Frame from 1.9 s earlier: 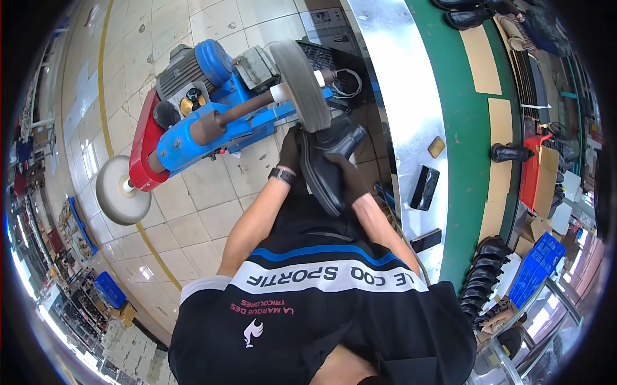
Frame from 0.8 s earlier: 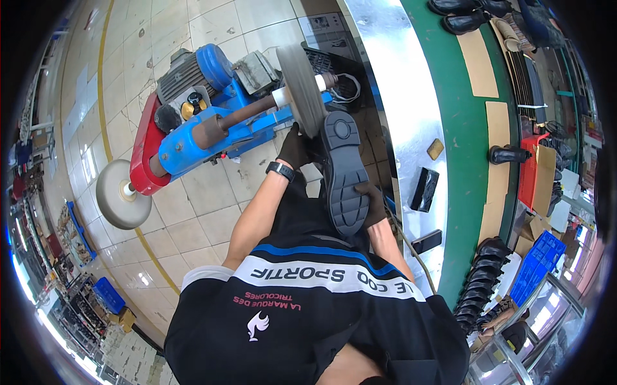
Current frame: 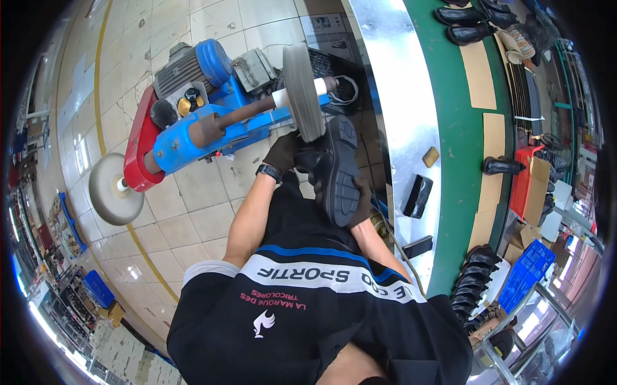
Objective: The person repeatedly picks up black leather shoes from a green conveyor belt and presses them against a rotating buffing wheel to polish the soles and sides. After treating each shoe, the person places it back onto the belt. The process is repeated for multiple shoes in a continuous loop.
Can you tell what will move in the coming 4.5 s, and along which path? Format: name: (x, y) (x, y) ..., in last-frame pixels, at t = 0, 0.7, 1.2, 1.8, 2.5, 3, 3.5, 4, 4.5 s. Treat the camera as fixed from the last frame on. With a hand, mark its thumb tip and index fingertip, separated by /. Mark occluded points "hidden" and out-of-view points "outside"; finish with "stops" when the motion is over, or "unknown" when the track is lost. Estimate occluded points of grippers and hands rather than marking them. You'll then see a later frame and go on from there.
black leather ankle boot: (333, 171) (317, 149) (358, 169) (498, 168) (504, 153) (502, 158) stops
black leather ankle boot: (470, 34) (470, 34) (470, 34) (470, 34) (470, 34) (473, 39) (475, 64) (427, 190) (344, 220)
left hand: (309, 158)/(315, 138) (295, 157)/(302, 146) (316, 167)/(323, 157) (503, 108)/(503, 106) (407, 129)/(403, 136) (367, 143)/(368, 135) (391, 124)/(393, 119) (361, 144)/(374, 161) (311, 184)/(320, 166)
right hand: (359, 179)/(323, 170) (336, 148)/(321, 140) (368, 180)/(354, 175) (470, 201)/(463, 194) (471, 141)/(472, 146) (463, 34)/(471, 51) (460, 68)/(457, 63) (429, 208)/(462, 174) (370, 257)/(370, 214)

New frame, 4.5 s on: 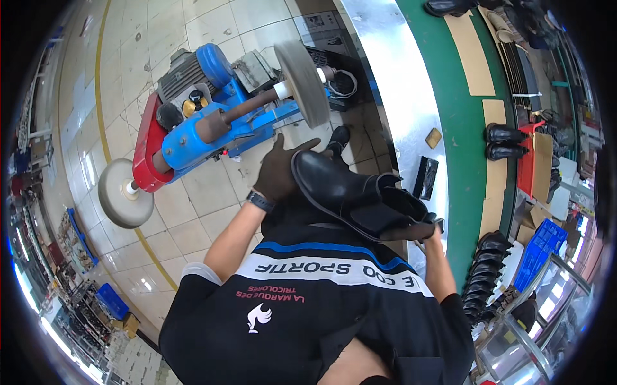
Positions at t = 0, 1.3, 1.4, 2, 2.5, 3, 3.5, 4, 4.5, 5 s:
black leather ankle boot: (355, 197) (320, 161) (315, 156) (352, 147) (315, 141) (325, 138) (349, 145) (342, 152) (323, 156) (326, 163)
left hand: (320, 168)/(327, 150) (306, 123)/(328, 122) (311, 125)/(332, 123) (312, 125)/(321, 120) (265, 125)/(272, 125) (303, 99)/(302, 106) (391, 125)/(391, 124) (308, 125)/(308, 124) (291, 128)/(306, 125) (284, 134)/(300, 134)
right hand: (383, 237)/(380, 194) (342, 187)/(332, 152) (335, 171)/(323, 145) (354, 167)/(353, 153) (349, 131)/(338, 137) (347, 149)/(335, 152) (317, 160)/(323, 139) (344, 140)/(330, 143) (324, 147)/(317, 150) (344, 191)/(347, 146)

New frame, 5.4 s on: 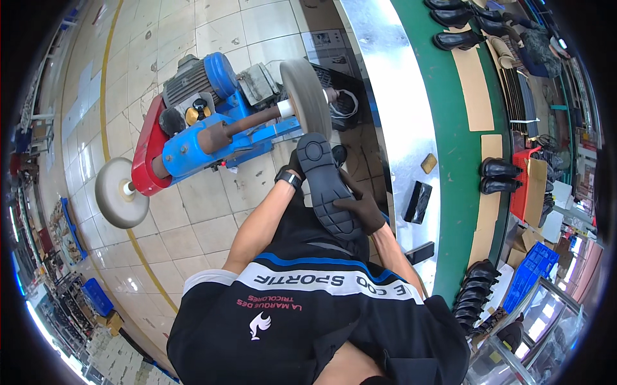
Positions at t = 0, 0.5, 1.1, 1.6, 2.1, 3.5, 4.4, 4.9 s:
black leather ankle boot: (326, 185) (331, 173) (326, 181) (310, 158) (322, 161) (419, 191) (495, 159) (489, 151)
left hand: (315, 149)/(324, 142) (304, 157)/(310, 147) (303, 167)/(310, 156) (291, 158)/(295, 151) (301, 168)/(304, 160) (389, 184)/(385, 179) (477, 156)/(485, 148) (475, 129)/(482, 144)
right hand: (337, 205)/(341, 172) (352, 182)/(328, 178) (349, 187)/(323, 186) (331, 153)/(317, 148) (343, 159)/(326, 156) (396, 250)/(431, 220) (493, 194)/(485, 161) (481, 175)/(476, 163)

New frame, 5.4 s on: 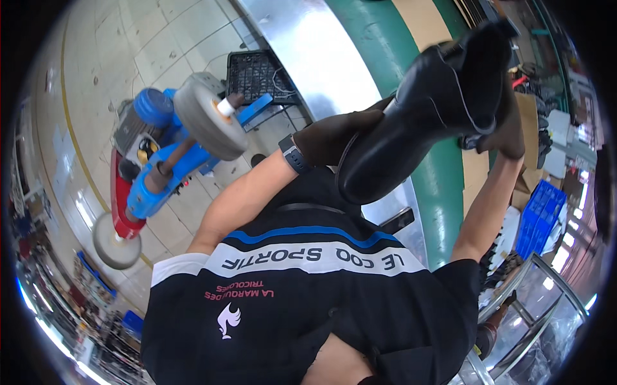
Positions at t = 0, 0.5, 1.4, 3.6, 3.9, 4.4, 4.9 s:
black leather ankle boot: (424, 111) (299, 203) (274, 173) (472, 101) (477, 105) stops
pair of black ankle boots: (484, 230) (484, 230) (484, 230) (484, 230) (484, 230) (484, 230) (472, 236)
left hand: (372, 109)/(400, 113) (256, 200)/(264, 186) (245, 141)/(250, 130) (368, 112)/(363, 91) (346, 99)/(339, 84) (300, 87)/(289, 91) (286, 62)/(275, 71)
right hand: (469, 137)/(484, 58) (370, 208)/(341, 178) (275, 200)/(274, 189) (463, 94)/(473, 107) (467, 139)/(475, 148) (488, 235)/(487, 238) (483, 241)/(481, 248)

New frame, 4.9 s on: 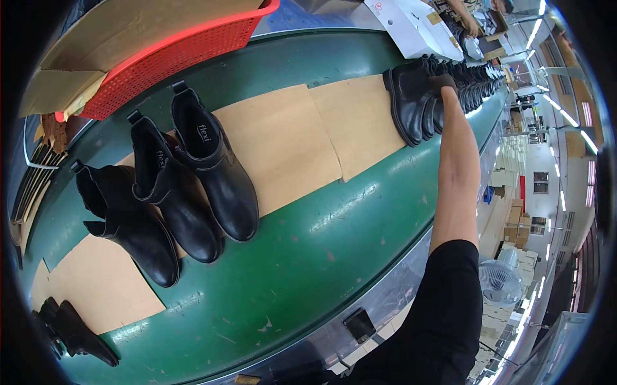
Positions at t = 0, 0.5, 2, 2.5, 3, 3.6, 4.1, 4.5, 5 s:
pair of black ankle boots: (415, 101) (404, 100) (322, 121) stops
pair of black ankle boots: hidden hidden (452, 100) (446, 102) (415, 100) hidden hidden hidden hidden
left hand: outside outside (200, 361)/(201, 364) (211, 364)/(205, 365) outside outside outside outside outside
right hand: (428, 78)/(436, 80) (420, 79)/(425, 81) (459, 93)/(463, 86) (457, 96)/(460, 93) (437, 74)/(438, 68) (387, 207)/(396, 190) (391, 202)/(399, 185) (386, 203)/(391, 191) (187, 151)/(195, 130)

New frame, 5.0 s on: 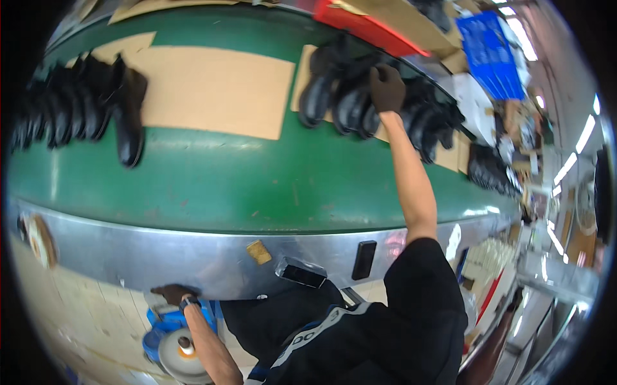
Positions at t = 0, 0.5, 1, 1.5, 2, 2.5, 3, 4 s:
black leather ankle boot: (128, 111) (128, 111) (128, 111) (128, 111) (128, 111) (128, 111) (127, 147) (272, 365)
left hand: (165, 288)/(151, 291) (157, 290)/(146, 292) (158, 285)/(148, 284) (159, 286)/(150, 286) (157, 286)/(150, 286) (174, 281)/(163, 284) (174, 270)/(172, 277) (244, 367)/(241, 356)
right hand: (378, 72)/(381, 69) (446, 126)/(449, 122) (437, 120)/(441, 129) (452, 123)/(455, 123) (458, 128)/(458, 125) (202, 44)/(201, 31) (135, 130)/(137, 116) (271, 377)/(273, 355)

